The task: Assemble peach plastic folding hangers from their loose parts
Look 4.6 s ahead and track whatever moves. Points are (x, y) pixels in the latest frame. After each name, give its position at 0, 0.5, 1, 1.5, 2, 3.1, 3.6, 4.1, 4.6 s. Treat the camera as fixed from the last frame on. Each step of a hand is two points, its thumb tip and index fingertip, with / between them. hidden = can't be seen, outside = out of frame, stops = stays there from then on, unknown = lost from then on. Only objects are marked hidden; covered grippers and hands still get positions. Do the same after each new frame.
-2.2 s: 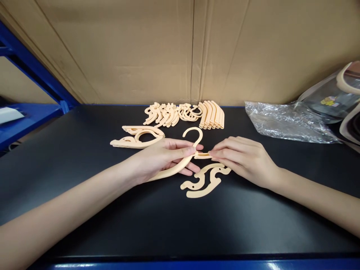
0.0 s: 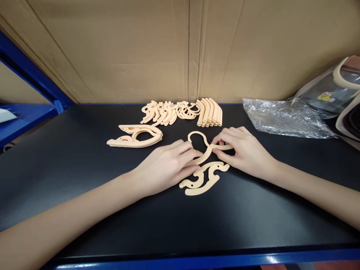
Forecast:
peach hanger body with hook: (209, 148) (210, 147) (209, 147) (209, 147) (208, 150) (214, 140) (216, 140) (213, 147) (213, 149)
peach curved hanger arm: (227, 147) (248, 134) (245, 137) (245, 137) (246, 137) (260, 139) (238, 140) (258, 140) (258, 140)
peach notched hanger end piece: (199, 173) (201, 175) (212, 165) (201, 154) (174, 152) (169, 131) (171, 138) (169, 145) (169, 146)
left hand: (199, 166)/(200, 158) (204, 187)/(195, 181) (192, 170)/(197, 173) (208, 163)/(202, 157) (181, 128)/(180, 139) (182, 136)/(158, 146) (187, 148)/(161, 148) (188, 154)/(162, 151) (188, 153)/(162, 151)
right hand: (216, 149)/(216, 148) (216, 155)/(214, 156) (211, 170)/(210, 165) (213, 163)/(220, 164) (212, 155)/(201, 148) (219, 142)/(213, 142) (221, 141)/(216, 141) (217, 151)/(210, 150) (217, 152)/(211, 152)

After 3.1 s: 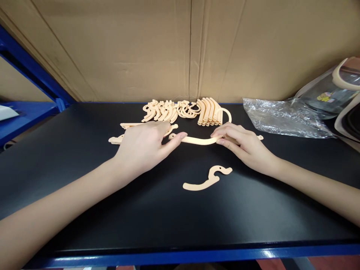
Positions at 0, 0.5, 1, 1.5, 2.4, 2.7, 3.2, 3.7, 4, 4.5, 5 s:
peach hanger body with hook: (215, 139) (216, 138) (214, 145) (213, 147) (214, 152) (213, 154) (215, 159) (215, 161) (215, 160) (214, 158) (214, 148)
peach curved hanger arm: (260, 138) (238, 138) (258, 138) (257, 138) (254, 137) (253, 137) (253, 137) (252, 137) (253, 137) (254, 137) (258, 136)
peach notched hanger end piece: (170, 129) (173, 136) (170, 143) (170, 144) (171, 152) (170, 155) (171, 159) (171, 162) (173, 159) (174, 157) (168, 132)
left hand: (184, 134)/(160, 144) (187, 146)/(162, 146) (189, 151)/(163, 148) (189, 151)/(163, 148) (187, 159)/(161, 149) (188, 161)/(160, 152) (187, 162)/(162, 153) (189, 169)/(163, 159) (186, 168)/(161, 159) (187, 168)/(161, 158) (178, 132)/(169, 135)
right hand: (219, 140)/(214, 141) (221, 139)/(217, 139) (217, 149)/(211, 148) (218, 150)/(211, 150) (217, 155)/(212, 156) (216, 157)/(213, 158) (218, 161)/(216, 165) (219, 164)/(217, 168) (219, 163)/(215, 165) (219, 162)/(213, 161) (218, 153)/(213, 151)

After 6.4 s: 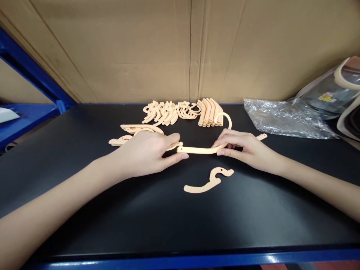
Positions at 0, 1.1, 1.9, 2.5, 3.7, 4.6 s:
peach curved hanger arm: (260, 137) (260, 137) (257, 137) (256, 137) (233, 145) (234, 148)
peach notched hanger end piece: (174, 146) (174, 146) (173, 153) (172, 153) (195, 140) hidden
left hand: (184, 155)/(167, 153) (181, 152)/(166, 151) (182, 157)/(166, 155) (182, 157)/(165, 153) (190, 166)/(194, 155) (184, 163)/(193, 164)
right hand: (219, 154)/(213, 151) (219, 154)/(214, 152) (220, 157)/(216, 159) (218, 158)/(218, 160) (216, 159)/(209, 140) (220, 151)/(224, 148)

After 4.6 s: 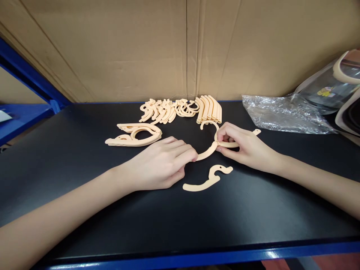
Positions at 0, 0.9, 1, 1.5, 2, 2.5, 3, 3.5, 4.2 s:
peach hanger body with hook: (215, 145) (198, 161) (192, 162) (165, 168) (180, 154) (158, 143) (156, 146) stops
peach curved hanger arm: (232, 145) (207, 161) (206, 160) (190, 164) (192, 163) (196, 164) (200, 166) (195, 160) (195, 159)
peach notched hanger end piece: hidden (176, 130) (176, 130) (183, 137) (187, 135) (184, 138) (183, 140) (179, 132) (179, 131)
peach notched hanger end piece: (213, 178) (213, 178) (214, 175) (229, 162) (216, 138) (229, 148) (216, 150) (218, 148) (215, 156)
left hand: (183, 161)/(192, 163) (180, 148)/(185, 145) (181, 148)/(182, 145) (176, 143)/(179, 145) (190, 154)/(188, 145) (194, 168)/(197, 163) (200, 170)/(200, 169) (202, 166)/(204, 156) (202, 166)/(201, 160)
right hand: (219, 148)/(222, 145) (217, 174)/(210, 167) (220, 168)/(211, 168) (221, 148)/(218, 154) (224, 153)/(212, 158) (215, 148)/(225, 143) (214, 154)/(218, 154) (218, 153)/(215, 151) (214, 166)/(209, 163)

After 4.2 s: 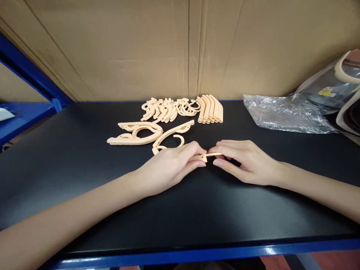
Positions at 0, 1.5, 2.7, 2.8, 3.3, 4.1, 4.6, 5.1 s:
peach hanger body with hook: (157, 146) (180, 149) (180, 151) (179, 153) (209, 168) (221, 156) (216, 153) (160, 123)
peach curved hanger arm: (196, 157) (196, 167) (202, 161) (201, 158) (217, 155) (211, 147) (204, 143) (149, 115)
peach notched hanger end piece: (181, 129) (183, 124) hidden hidden (190, 150) (189, 159) (187, 160) (133, 128)
peach notched hanger end piece: (217, 154) (216, 164) hidden hidden (208, 142) (195, 148) (186, 149) (133, 120)
left hand: (203, 164)/(202, 158) (186, 150)/(190, 137) (186, 139)/(186, 135) (184, 136)/(186, 133) (183, 152)/(201, 142) (200, 180)/(207, 142) (195, 171)/(201, 135) (144, 135)/(143, 106)
right hand: (215, 164)/(210, 161) (220, 166)/(216, 168) (222, 165)/(207, 163) (225, 157)/(208, 158) (220, 143)/(216, 137) (213, 172)/(203, 145) (223, 141)/(218, 135) (220, 141)/(216, 135)

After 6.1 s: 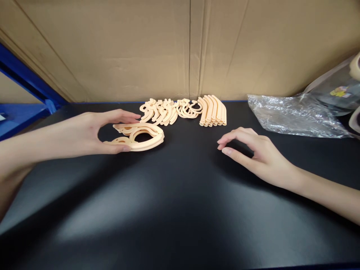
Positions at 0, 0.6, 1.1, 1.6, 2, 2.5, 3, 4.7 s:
peach hanger body with hook: (155, 133) (155, 135) (155, 133) (154, 131) (153, 131) (153, 131) (153, 132) (147, 132)
peach curved hanger arm: (143, 125) (143, 126) (142, 125) (142, 123) (141, 123) (141, 124) (141, 124) (135, 125)
peach notched hanger end piece: (125, 140) (123, 140) (123, 139) (122, 139) (122, 139) (122, 139) (122, 140) (113, 139)
left hand: (135, 146)/(139, 121) (136, 149)/(142, 120) (135, 148)/(140, 122) (135, 147)/(139, 121) (133, 147)/(139, 121) (134, 147)/(137, 119) (133, 148)/(138, 121) (145, 114)/(141, 108)

